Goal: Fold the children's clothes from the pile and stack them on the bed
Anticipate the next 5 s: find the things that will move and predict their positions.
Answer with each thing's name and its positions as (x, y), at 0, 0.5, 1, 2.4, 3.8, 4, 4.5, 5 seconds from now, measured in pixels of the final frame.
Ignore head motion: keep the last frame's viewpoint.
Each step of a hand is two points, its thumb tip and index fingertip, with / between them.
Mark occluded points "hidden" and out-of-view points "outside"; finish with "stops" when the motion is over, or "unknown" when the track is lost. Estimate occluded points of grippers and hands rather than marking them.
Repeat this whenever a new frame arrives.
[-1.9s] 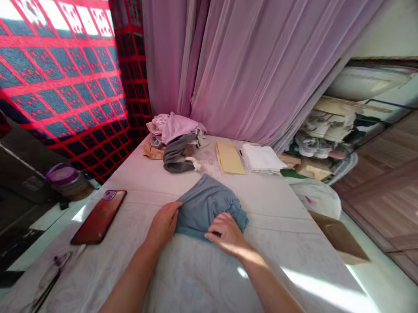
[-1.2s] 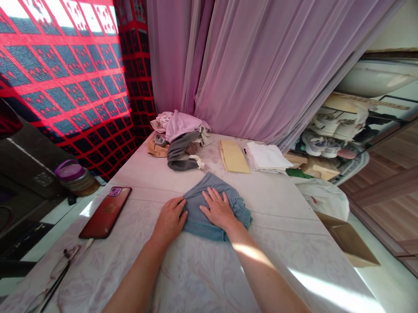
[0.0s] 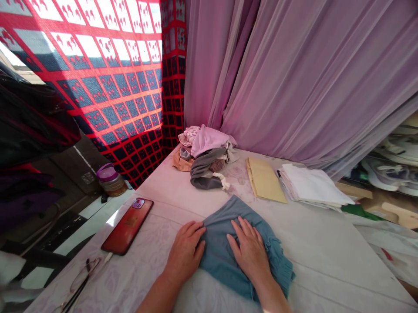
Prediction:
blue-gray children's pants: (242, 245) (236, 240) (233, 237) (237, 238) (245, 235) stops
left hand: (202, 241)/(207, 229) (200, 232)/(204, 224) (190, 224)/(192, 218) (185, 247)/(194, 242) (224, 214)/(218, 209) (218, 204)/(214, 198) (201, 223)/(200, 220) (199, 214)/(204, 206)
right hand: (230, 234)/(231, 221) (231, 232)/(230, 219) (242, 254)/(242, 238) (233, 274)/(228, 265) (249, 267)/(242, 259) (249, 268)/(239, 264) (241, 267)/(238, 265) (243, 268)/(239, 266)

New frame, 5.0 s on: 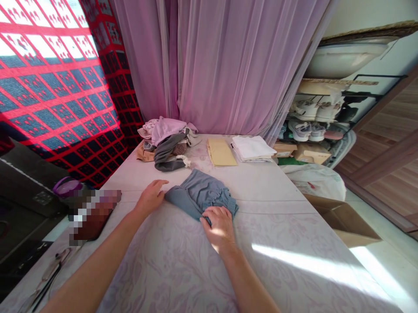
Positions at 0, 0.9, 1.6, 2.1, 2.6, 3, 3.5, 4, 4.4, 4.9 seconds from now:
blue-gray children's pants: (201, 196) (202, 198) (190, 191) (189, 190) (189, 188) (195, 173) (217, 146) (220, 153) stops
left hand: (163, 191)/(169, 184) (209, 231)/(212, 213) (176, 192)/(175, 187) (180, 199)/(180, 190) (177, 197)/(181, 191) (169, 193)/(171, 186) (172, 202)/(175, 192) (173, 205)/(176, 197) (173, 202)/(176, 196) (172, 201)/(178, 194)
right hand: (203, 217)/(200, 218) (230, 201)/(234, 193) (193, 162)/(197, 162) (199, 189)/(201, 191) (187, 186)/(192, 184) (196, 171)/(200, 161) (221, 145)/(222, 141) (225, 152)/(226, 145) (213, 158)/(215, 153) (219, 182)/(220, 177)

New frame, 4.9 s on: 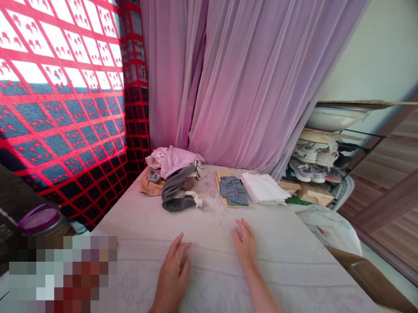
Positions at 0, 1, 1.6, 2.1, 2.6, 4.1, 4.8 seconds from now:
right hand: (236, 229)/(234, 222) (234, 273)/(225, 267) (237, 259)/(228, 253) (239, 231)/(232, 226) (246, 226)/(243, 222) (247, 232)/(243, 228) (247, 231)/(245, 227)

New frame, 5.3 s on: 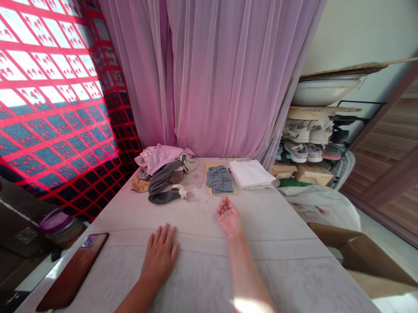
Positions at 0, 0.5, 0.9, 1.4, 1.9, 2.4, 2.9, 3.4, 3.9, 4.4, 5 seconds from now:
lilac children's pants: (162, 156) (162, 156) (162, 156) (168, 153) (175, 179) (173, 207) (176, 210) (175, 211) (178, 214) (176, 211) (180, 185)
left hand: (175, 244)/(174, 229) (162, 200)/(163, 192) (157, 171)/(155, 162) (151, 155)/(154, 152) (168, 204)/(168, 207) (157, 239)/(160, 232) (165, 251)/(169, 256) (167, 256)/(170, 253) (166, 259)/(170, 249) (168, 252)/(160, 231) (166, 249)/(156, 228)
right hand: (226, 201)/(227, 198) (231, 202)/(231, 198) (232, 202)/(231, 199) (231, 202)/(231, 199) (231, 202)/(231, 198) (202, 223)/(204, 216) (196, 239)/(192, 229) (189, 253)/(186, 238) (190, 250)/(194, 233) (179, 251)/(179, 245) (177, 165)/(179, 167)

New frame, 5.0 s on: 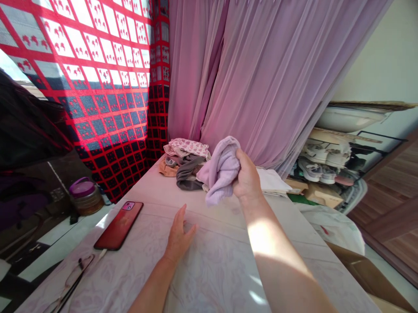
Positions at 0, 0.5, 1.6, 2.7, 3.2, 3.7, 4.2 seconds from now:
lilac children's pants: (221, 170) (205, 129) (240, 200) (226, 227) (223, 234) (230, 225) (230, 225)
left hand: (194, 225)/(186, 206) (186, 212)/(196, 213) (174, 182)/(170, 178) (175, 235)/(170, 239) (167, 202)/(163, 192) (170, 180)/(167, 179) (174, 197)/(172, 186)
right hand: (237, 150)/(233, 153) (241, 97)/(224, 93) (299, 188)/(288, 183) (270, 226)/(276, 215) (268, 210)/(270, 211) (269, 206)/(269, 206) (268, 207)/(268, 206)

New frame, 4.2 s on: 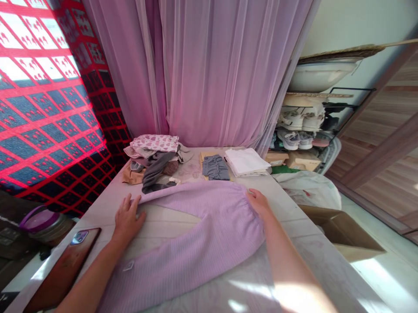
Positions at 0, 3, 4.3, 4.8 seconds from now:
dark gray garment with white cuffs: (156, 172) (156, 172) (182, 142) (175, 153)
right hand: (247, 192)/(248, 189) (215, 220)/(215, 211) stops

